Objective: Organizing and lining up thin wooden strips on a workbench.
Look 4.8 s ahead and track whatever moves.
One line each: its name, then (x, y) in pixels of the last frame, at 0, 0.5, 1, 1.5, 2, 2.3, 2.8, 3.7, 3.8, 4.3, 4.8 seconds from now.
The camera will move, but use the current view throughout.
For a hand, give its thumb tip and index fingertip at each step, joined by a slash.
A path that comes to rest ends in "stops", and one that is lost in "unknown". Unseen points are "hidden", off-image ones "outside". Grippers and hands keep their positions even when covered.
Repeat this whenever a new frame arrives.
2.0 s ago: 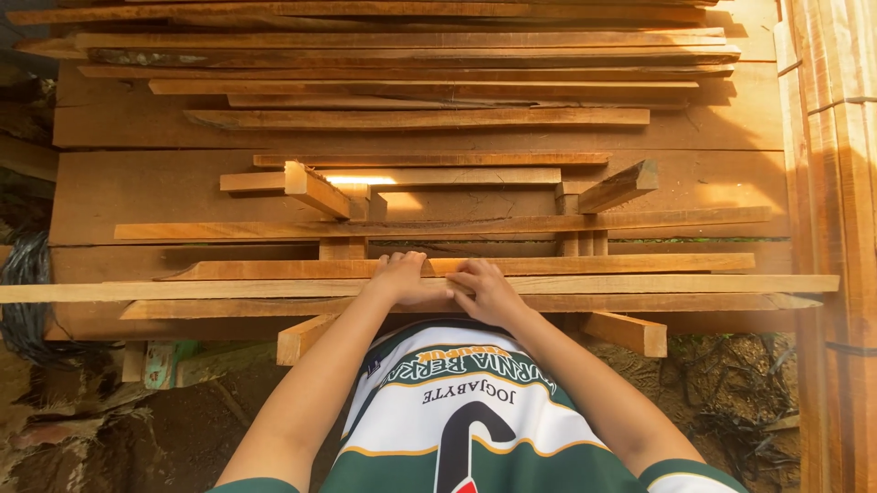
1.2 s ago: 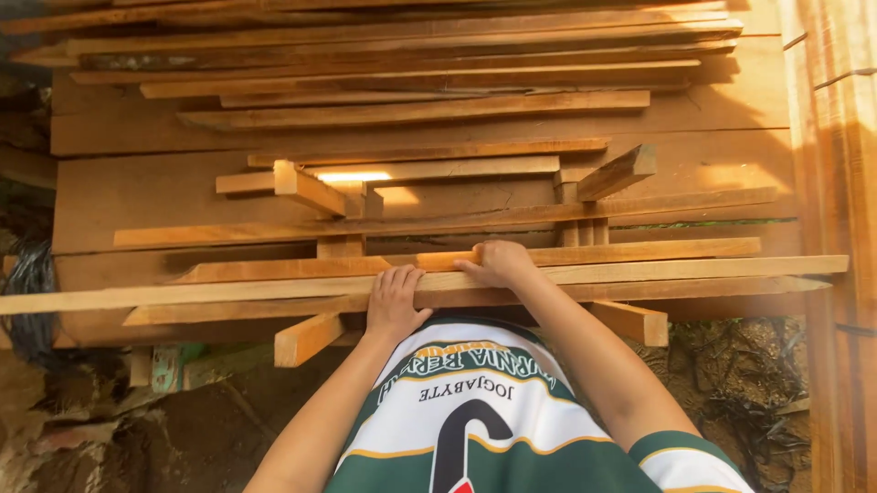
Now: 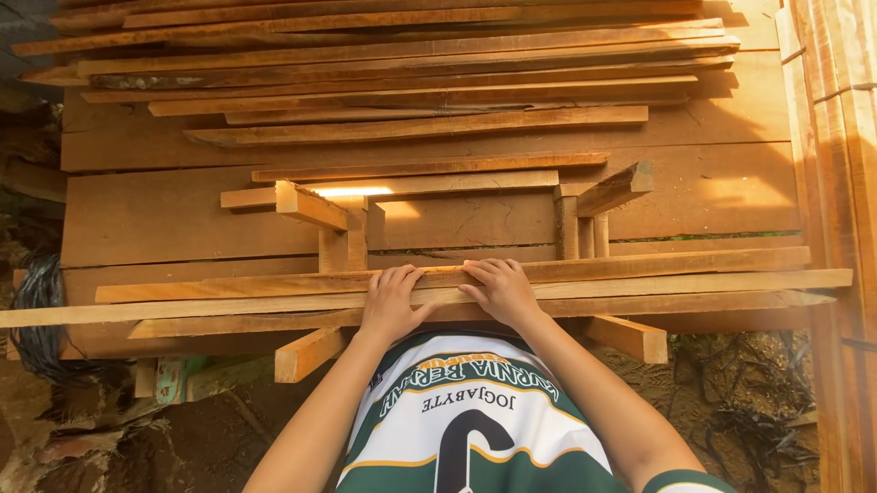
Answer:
long orange-brown wooden strip: (452, 275) (445, 277) (447, 282) (443, 286) (441, 284) (432, 285) stops
long pale wooden strip: (422, 297) (417, 297) (419, 303) (417, 306) (415, 305) (415, 305) (411, 305) (409, 305) (407, 305) (411, 306) (404, 305)
brown wooden strip with pointed ends: (480, 311) (480, 311) (480, 311) (480, 311) (480, 311) (480, 311) (480, 311) (455, 323) stops
left hand: (436, 305)/(421, 275) (433, 327)/(426, 270) (436, 329)/(427, 274) (436, 333)/(430, 278) (463, 297)/(434, 276) (458, 304)/(431, 274) (419, 330)/(435, 274) (429, 332)/(435, 272) (429, 332)/(435, 273) (429, 329)/(433, 274) (446, 313)/(430, 273)
right hand: (462, 287)/(463, 270) (445, 264)/(478, 272) (436, 269)/(476, 271) (435, 276)/(473, 274) (435, 271)/(473, 276) (452, 276)/(466, 266) (483, 336)/(471, 272) (486, 334)/(473, 271) (485, 334)/(473, 272) (473, 335)/(472, 270) (463, 307)/(477, 274)

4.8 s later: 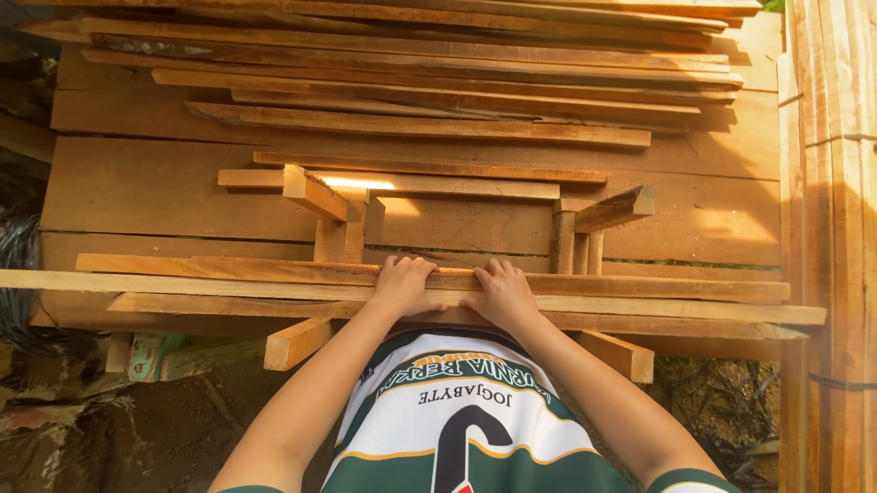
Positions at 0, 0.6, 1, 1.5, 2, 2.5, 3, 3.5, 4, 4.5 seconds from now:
left hand: (446, 307)/(432, 268) (437, 309)/(430, 270) (437, 306)/(431, 267) (436, 307)/(430, 269) (438, 306)/(428, 263) (433, 304)/(427, 267) (432, 304)/(428, 270) (434, 303)/(429, 269) (429, 325)/(431, 261) (441, 318)/(431, 271)
right hand: (463, 303)/(478, 272) (469, 298)/(476, 275) (459, 294)/(463, 271) (458, 290)/(460, 268) (455, 282)/(461, 263) (455, 282)/(462, 267) (464, 286)/(469, 267) (452, 285)/(458, 266) (448, 331)/(453, 266) (469, 313)/(474, 287)

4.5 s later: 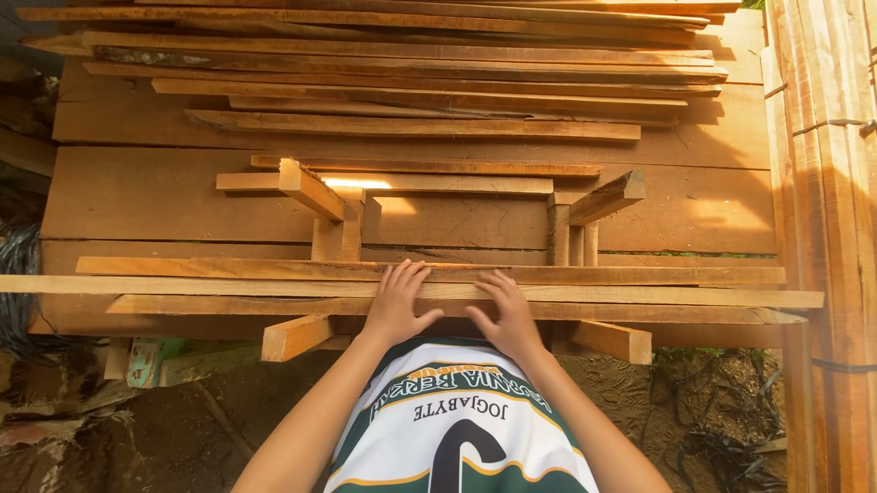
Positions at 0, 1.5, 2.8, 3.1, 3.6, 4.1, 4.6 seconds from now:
long orange-brown wooden strip: (432, 273) (423, 232) (439, 227) (457, 217) (452, 223) (437, 219) (443, 218)
long pale wooden strip: (407, 290) (398, 252) (411, 238) (426, 234) (414, 240) (401, 235) (401, 232)
brown wooden strip with pointed ends: (456, 308) (444, 267) (472, 255) (508, 251) (533, 251) (521, 254) (552, 259)
left hand: (440, 316)/(429, 270) (401, 266)/(390, 289) (434, 276)/(411, 228) (453, 261)/(418, 219) (516, 261)/(472, 220) stops
right hand: (468, 311)/(472, 285) (523, 268)/(522, 293) (516, 260)/(531, 235) (617, 270)/(637, 243) (588, 269)/(620, 234) (587, 267)/(618, 233) (593, 272)/(621, 240)

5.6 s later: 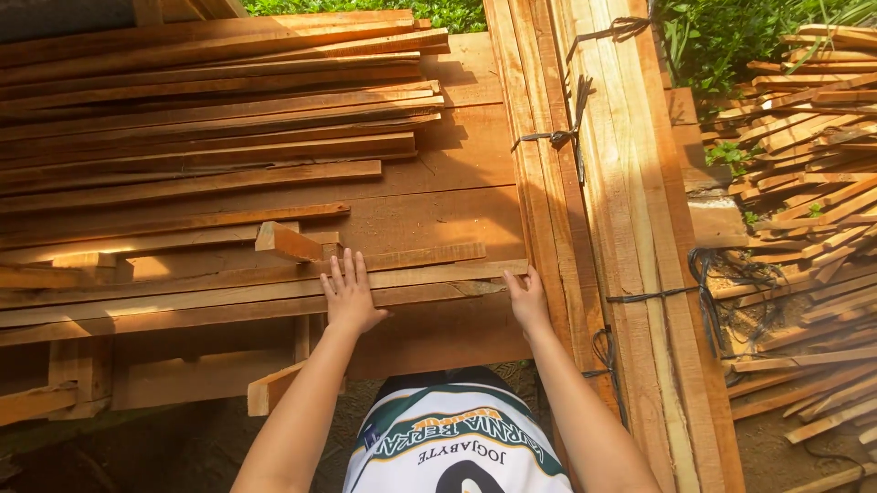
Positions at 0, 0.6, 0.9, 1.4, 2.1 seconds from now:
long pale wooden strip: (123, 307) (101, 310) (95, 309) (65, 307) (58, 307)
right hand: (506, 270)/(532, 266) (475, 270)/(496, 271) (462, 273)/(493, 275) (435, 268)/(457, 271) (495, 267)/(503, 268)

